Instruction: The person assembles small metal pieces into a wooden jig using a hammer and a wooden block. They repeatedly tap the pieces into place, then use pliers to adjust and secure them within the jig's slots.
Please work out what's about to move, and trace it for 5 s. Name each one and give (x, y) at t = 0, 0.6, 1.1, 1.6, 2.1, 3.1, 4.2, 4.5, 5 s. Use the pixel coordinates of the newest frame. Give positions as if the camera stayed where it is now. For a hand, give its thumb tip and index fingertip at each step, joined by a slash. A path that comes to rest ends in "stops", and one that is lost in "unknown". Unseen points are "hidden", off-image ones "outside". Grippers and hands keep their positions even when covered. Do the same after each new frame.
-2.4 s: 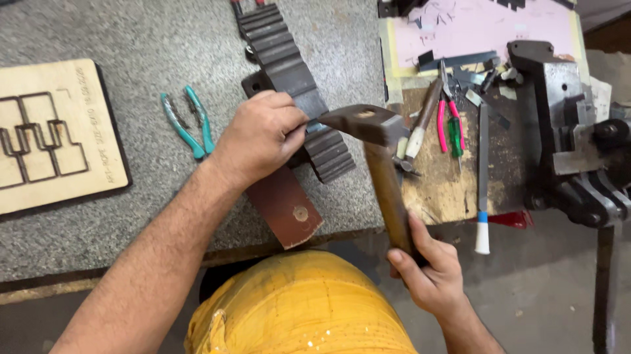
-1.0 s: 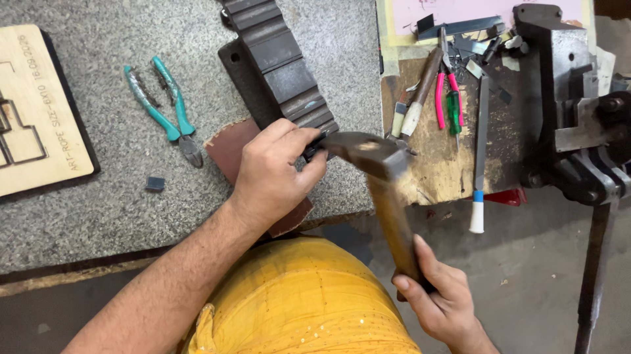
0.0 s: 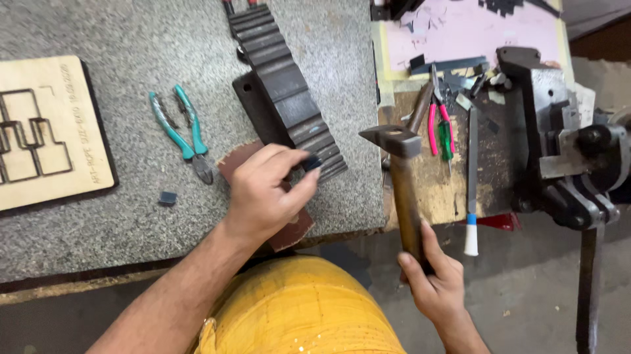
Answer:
wooden-handled hammer: (403, 187) (366, 158) (346, 183) stops
reddish-brown wooden block: (258, 189) (258, 189) (258, 189) (258, 189) (258, 189) (258, 189) (258, 189) (243, 166) (272, 177)
small bent metal piece: (311, 162) (114, 184) (96, 237) (84, 209) (78, 160) stops
small bent metal piece: (168, 199) (168, 199) (168, 199) (156, 191) (145, 184) hidden hidden (164, 202) (164, 202)
left hand: (313, 171)/(307, 157) (104, 187)/(115, 184) (85, 242)/(96, 239) (76, 227)/(72, 221) (70, 171)/(70, 167) (75, 169)/(73, 166) (20, 180)/(12, 166) (46, 207)/(32, 173) (58, 209)/(41, 175)
right hand: (403, 257)/(422, 220) (379, 197)/(396, 173) (89, 244)/(99, 233) (87, 213)/(74, 191) (120, 188)/(117, 167) (101, 159)/(106, 150) (112, 154)/(122, 142) (203, 166)/(215, 131) (250, 193)/(285, 137)

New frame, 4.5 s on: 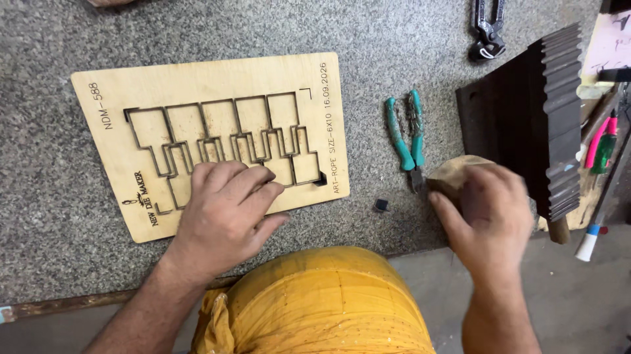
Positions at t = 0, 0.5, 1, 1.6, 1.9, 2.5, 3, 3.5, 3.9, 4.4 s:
wooden-handled hammer: (557, 223) (557, 223) (557, 223) (557, 223) (538, 193) (536, 202) (595, 202) (579, 188) (581, 185) (586, 195)
reddish-brown wooden block: (461, 192) (466, 196) (481, 232) stops
small bent metal piece: (321, 179) (321, 179) (320, 186) (472, 200) (489, 151) (495, 136) (500, 138) (501, 134) (502, 133) hidden
left hand: (284, 221)/(276, 188) (286, 221)/(277, 189) (292, 225)/(281, 191) (468, 213)/(469, 203) (500, 155)/(495, 146) (500, 144)/(490, 138) (502, 145)/(495, 142) (504, 141)/(499, 139) (504, 140)/(497, 138) (528, 139)/(503, 139)
right hand: (434, 192)/(472, 166) (444, 211)/(498, 163) (322, 196)/(319, 189) (515, 242)/(515, 228) (555, 220)/(565, 209) (545, 243)/(528, 204) (589, 253)/outside (579, 244)/(618, 203) (577, 239)/(619, 198) (564, 235)/(594, 190)

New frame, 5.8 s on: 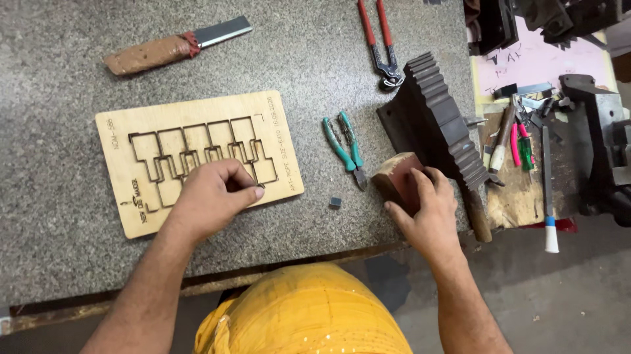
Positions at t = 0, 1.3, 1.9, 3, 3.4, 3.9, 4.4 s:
reddish-brown wooden block: (402, 185) (402, 185) (402, 185) (412, 183) (417, 175) (328, 150) (326, 140)
small bent metal piece: (261, 187) hidden (262, 72) (276, 122) (262, 121) (248, 132) (236, 130)
left hand: (260, 195)/(250, 193) (248, 207)/(245, 204) (270, 160)/(266, 150) (278, 174)/(274, 163) (280, 176)/(274, 166) (278, 173)/(270, 167) (279, 184)/(272, 161)

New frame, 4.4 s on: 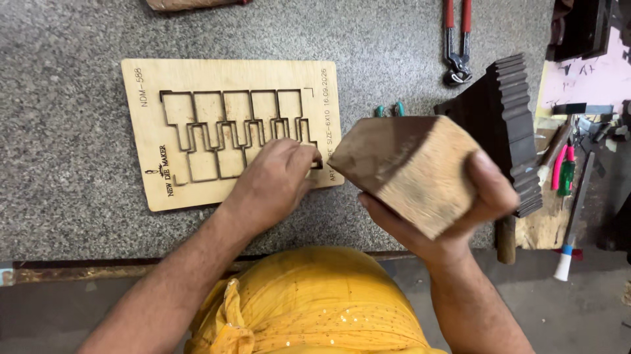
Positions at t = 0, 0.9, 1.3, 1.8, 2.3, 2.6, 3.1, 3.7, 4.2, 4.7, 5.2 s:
reddish-brown wooden block: (406, 172) (401, 145) (390, 188) (440, 205) (428, 194) (388, 160) (444, 182) stops
slotted plywood jig board: (235, 133) (235, 133) (235, 133) (235, 133) (235, 133) (235, 133) (250, 128) (244, 132) (268, 127) stops
small bent metal piece: (318, 164) (313, 184) stops
small bent metal piece: (370, 200) (370, 200) (370, 200) (370, 200) (370, 200) (370, 200) (370, 200) (359, 195) (326, 206) (309, 195) (311, 194)
left hand: (315, 181)/(313, 156) (298, 198)/(287, 163) (295, 197)/(288, 168) (295, 201)/(288, 171) (296, 203)/(287, 170) (297, 205)/(286, 174) (287, 214)/(281, 187) (197, 191)/(174, 153) (294, 226)/(288, 202) (301, 209)/(305, 205) (303, 204)/(308, 198)
right hand: (367, 192)/(475, 164) (372, 174)/(473, 121) (363, 197)/(450, 142) (367, 182)/(439, 124) (358, 221)/(440, 170) (365, 187)/(452, 150) (430, 195)/(468, 141) (366, 204)/(368, 198) (334, 209)/(328, 209) (356, 195)/(357, 182) (354, 197)/(355, 186)

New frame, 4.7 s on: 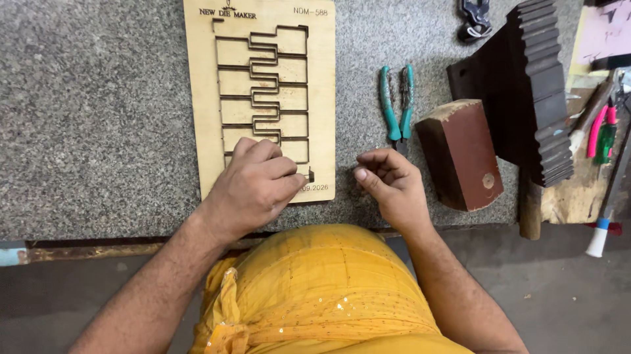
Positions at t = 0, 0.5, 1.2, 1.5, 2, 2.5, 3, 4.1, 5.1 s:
wooden-handled hammer: (530, 195) (530, 195) (530, 195) (530, 195) (530, 195) (530, 195) (549, 171) (590, 231) (579, 250)
small bent metal piece: (310, 176) (312, 172) (312, 168) (310, 167) (311, 166) (358, 202) (516, 211) (569, 176) (556, 173)
left hand: (296, 187)/(299, 183) (298, 182)/(303, 176) (301, 183)/(305, 175) (298, 179)/(304, 170) (295, 180)/(301, 170) (348, 218)/(349, 200) (494, 221)/(493, 195) (548, 181)/(548, 163) (540, 178)/(543, 159)
right hand: (356, 173)/(357, 160) (355, 175)/(355, 164) (323, 184)/(324, 161) (319, 178)/(317, 161) (322, 182)/(318, 164) (357, 213)/(362, 196) (542, 211)/(561, 200) (587, 298)/(611, 256) (581, 306)/(625, 271)

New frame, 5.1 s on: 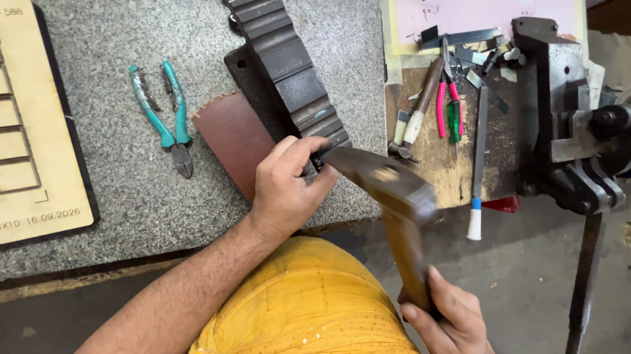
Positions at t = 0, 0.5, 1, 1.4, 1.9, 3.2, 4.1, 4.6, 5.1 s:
wooden-handled hammer: (404, 241) (395, 222) (404, 183) (364, 150) (362, 184) stops
reddish-brown wooden block: (234, 141) (234, 141) (234, 141) (234, 141) (234, 141) (234, 141) (237, 143) outside outside
small bent metal piece: (318, 157) (321, 156) (301, 164) (113, 201) outside (21, 199) (33, 206) stops
left hand: (333, 163)/(326, 141) (334, 163)/(327, 142) (304, 171)/(298, 159) (106, 211)/(95, 203) outside (16, 212)/(9, 203) (13, 235)/outside (30, 253)/outside (28, 249)/outside
right hand: (405, 307)/(434, 264) (406, 297)/(427, 254) (404, 237)/(425, 208) (381, 195)/(394, 164) (226, 193)/(236, 162) (216, 191)/(226, 148) (237, 173)/(271, 117) (43, 287)/(36, 214) (1, 277)/outside

